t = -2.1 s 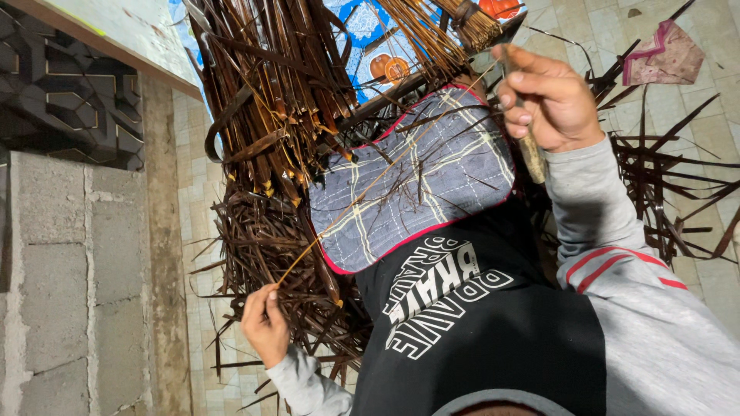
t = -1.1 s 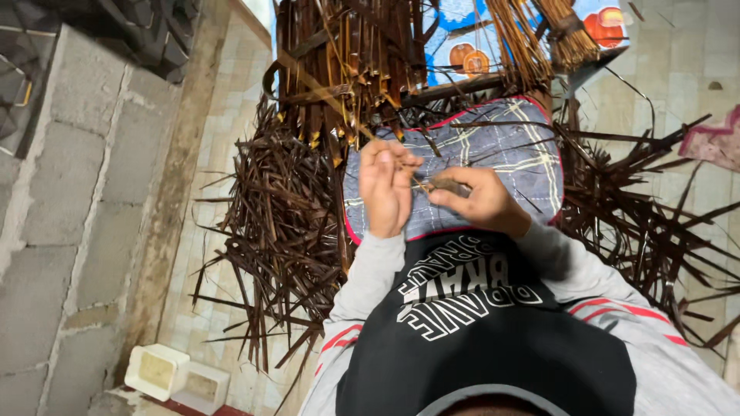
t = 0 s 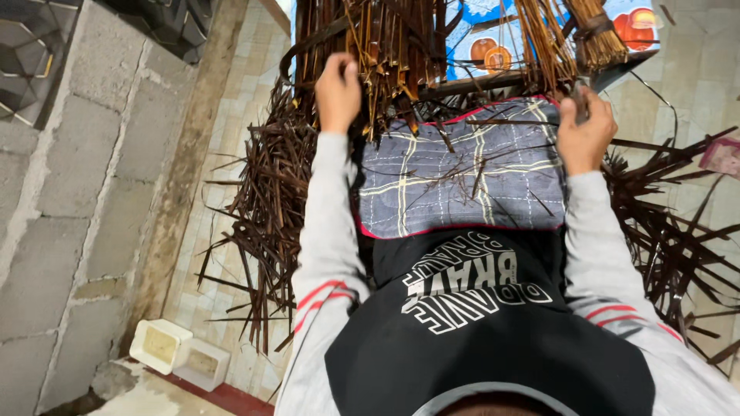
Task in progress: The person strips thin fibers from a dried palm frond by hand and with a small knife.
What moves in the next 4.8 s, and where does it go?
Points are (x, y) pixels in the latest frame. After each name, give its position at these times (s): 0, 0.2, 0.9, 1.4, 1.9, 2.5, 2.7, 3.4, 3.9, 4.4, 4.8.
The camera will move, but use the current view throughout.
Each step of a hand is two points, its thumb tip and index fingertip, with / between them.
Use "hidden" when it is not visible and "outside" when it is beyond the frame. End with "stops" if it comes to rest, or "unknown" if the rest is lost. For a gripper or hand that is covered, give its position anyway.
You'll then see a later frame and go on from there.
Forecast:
small knife with wooden handle: (580, 102) (582, 111) (591, 112) (523, 150) (465, 136) (489, 178) (504, 174) (586, 140) (722, 133) outside (456, 166)
dried palm leaflet with midrib: hidden (354, 29) (337, 45) (338, 36) (445, 32) (530, 101) (535, 102) (541, 123) (523, 159) (298, 84) (375, 52)
left hand: (352, 65)/(353, 59) (369, 59)/(360, 69) (334, 79)/(341, 81) (360, 124)/(357, 120) (424, 132)/(431, 129) (450, 172)/(459, 165) (444, 187)/(454, 183) (384, 236)/(391, 239) (304, 232)/(311, 231) (277, 214)/(277, 215) (369, 159)/(376, 158)
right hand: (569, 100)/(581, 86) (566, 112)/(572, 103) (594, 117)/(582, 110) (518, 161)/(517, 143) (464, 138)/(452, 112) (488, 166)/(473, 137) (494, 164)/(480, 133) (590, 105)/(586, 74) outside outside (440, 185)/(440, 150)

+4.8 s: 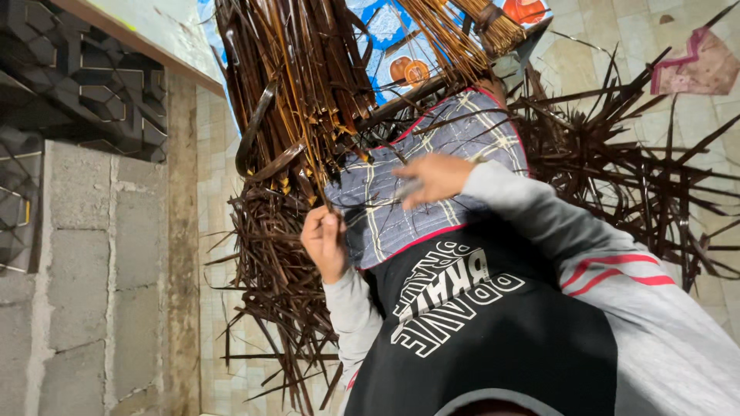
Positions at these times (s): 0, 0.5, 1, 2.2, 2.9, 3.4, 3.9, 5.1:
small knife with wooden handle: (414, 187) (622, 98) (638, 91) (411, 207) (429, 193) (414, 216) (416, 201) (419, 194)
dried palm leaflet with midrib: (298, 116) (203, 131) (303, 122) (434, 127) (442, 127) (453, 130) (428, 134) (429, 130)
left hand: (327, 211)/(335, 207) (289, 227)/(298, 220) (330, 214)/(338, 210) (378, 201)/(395, 201) (390, 217)/(399, 210) (388, 215)/(396, 216) (379, 222)/(388, 216) (386, 209)/(392, 199)
right hand: (405, 210)/(394, 176) (613, 138)/(613, 121) (633, 89)/(638, 82) (403, 204)/(381, 192) (420, 192)/(400, 174) (405, 216)/(395, 217) (410, 205)/(390, 185) (417, 185)/(400, 166)

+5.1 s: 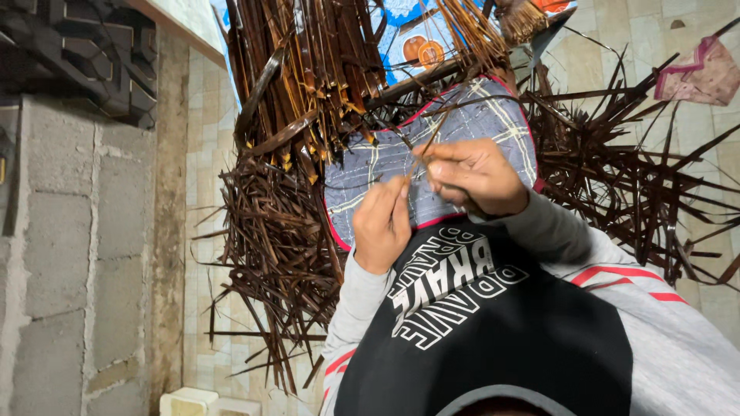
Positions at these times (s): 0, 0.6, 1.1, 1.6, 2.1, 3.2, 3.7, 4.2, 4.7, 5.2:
small knife with wooden handle: (437, 176) (444, 171) (482, 159) (449, 173) (436, 179) (439, 185) (452, 174) (496, 155) (462, 171) (493, 160)
dried palm leaflet with midrib: (453, 110) (476, 98) (470, 98) (555, 67) (462, 103) (479, 125) (471, 103) (478, 104) (485, 100) (475, 114)
left hand: (401, 189)/(408, 180) (387, 189)/(392, 178) (382, 212)/(388, 204) (348, 195)/(334, 178) (379, 189)/(386, 179) (368, 200)/(374, 192) (362, 206)/(368, 199) (345, 220)/(351, 214) (340, 217)/(346, 211) (331, 225)/(338, 219)
right hand: (435, 167)/(419, 146) (433, 164)/(425, 134) (468, 127)/(456, 99) (443, 138)/(437, 112) (431, 162)/(417, 142) (426, 171)/(411, 152) (443, 160)/(428, 135) (489, 119)/(478, 88) (455, 150)/(436, 126) (486, 122)/(474, 93)

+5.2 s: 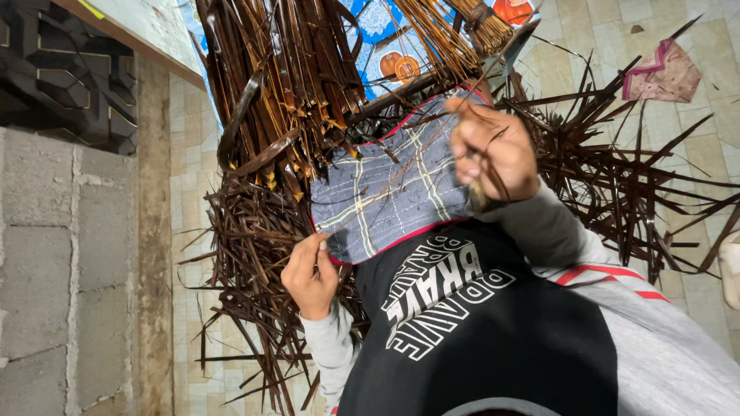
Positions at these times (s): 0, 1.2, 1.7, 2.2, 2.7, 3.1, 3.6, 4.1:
small knife with wooden handle: (472, 168) (489, 161) (541, 134) (497, 154) (454, 168) (434, 195) (414, 198) (408, 200)
dried palm leaflet with midrib: (451, 125) (458, 121) (462, 131) (446, 133) (442, 130) (413, 141) (418, 146) (425, 151)
left hand: (320, 241)/(326, 235) (315, 236)/(318, 229) (288, 247)/(289, 240) (360, 214)/(358, 196) (348, 210)/(351, 201) (356, 202)/(359, 194) (371, 201)/(375, 194) (378, 204)/(383, 196)
right hand: (463, 132)/(449, 105) (487, 123)/(473, 99) (561, 76)/(555, 48) (513, 100)/(508, 72) (446, 153)/(429, 120) (417, 173)/(401, 147) (399, 192)/(379, 168) (398, 200)/(379, 183)

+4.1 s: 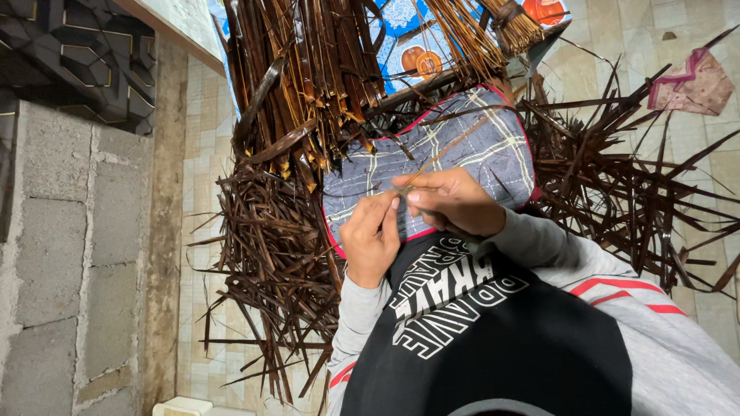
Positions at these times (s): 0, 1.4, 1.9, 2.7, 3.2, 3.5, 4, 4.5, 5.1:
small knife with wooden handle: (423, 199) (453, 185) (481, 171) (520, 137) (462, 183) (495, 162) (466, 175) (503, 156) (466, 176)
dried palm leaflet with midrib: (445, 150) (462, 117) (465, 115) (481, 130) (463, 124) (467, 124) (459, 135) (466, 120) (450, 142)
left hand: (393, 201)/(399, 194) (387, 211)/(390, 204) (390, 222)/(396, 215) (370, 234)/(374, 226) (375, 225)/(379, 217) (366, 235)/(371, 228) (368, 233)/(375, 227) (359, 235)/(361, 224) (405, 190)/(408, 182)
right hand: (413, 199)/(395, 180) (440, 174)/(422, 153) (469, 148)/(455, 116) (512, 107)/(501, 79) (452, 162)/(437, 138) (480, 138)/(466, 106) (458, 160)/(442, 138) (494, 127)/(480, 106) (456, 164)/(445, 128)

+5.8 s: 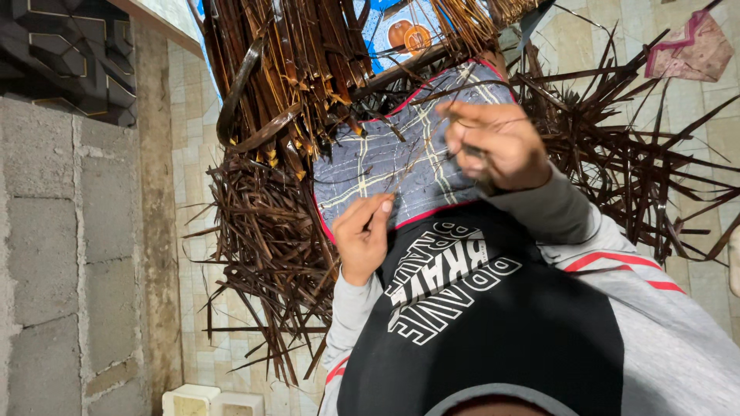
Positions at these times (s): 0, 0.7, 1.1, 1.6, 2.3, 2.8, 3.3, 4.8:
small knife with wooden handle: (474, 156) (481, 151) (547, 104) (441, 189) (461, 160) (493, 139) (469, 164) (488, 153)
dried palm leaflet with midrib: (451, 110) (459, 108) (468, 113) (436, 149) (432, 124) (454, 106) (446, 120) (450, 118)
left hand: (387, 201)/(393, 195) (380, 208)/(385, 202) (358, 216)/(361, 208) (378, 199)/(381, 195) (377, 209)/(382, 204) (366, 211)/(368, 204) (376, 211)/(380, 207) (364, 211)/(367, 207)
right hand: (455, 132)/(441, 103) (468, 127)/(452, 95) (555, 45)/(555, 25) (425, 173)/(406, 146) (450, 132)/(435, 105) (487, 117)/(480, 65) (456, 140)/(438, 111) (481, 119)/(463, 90)

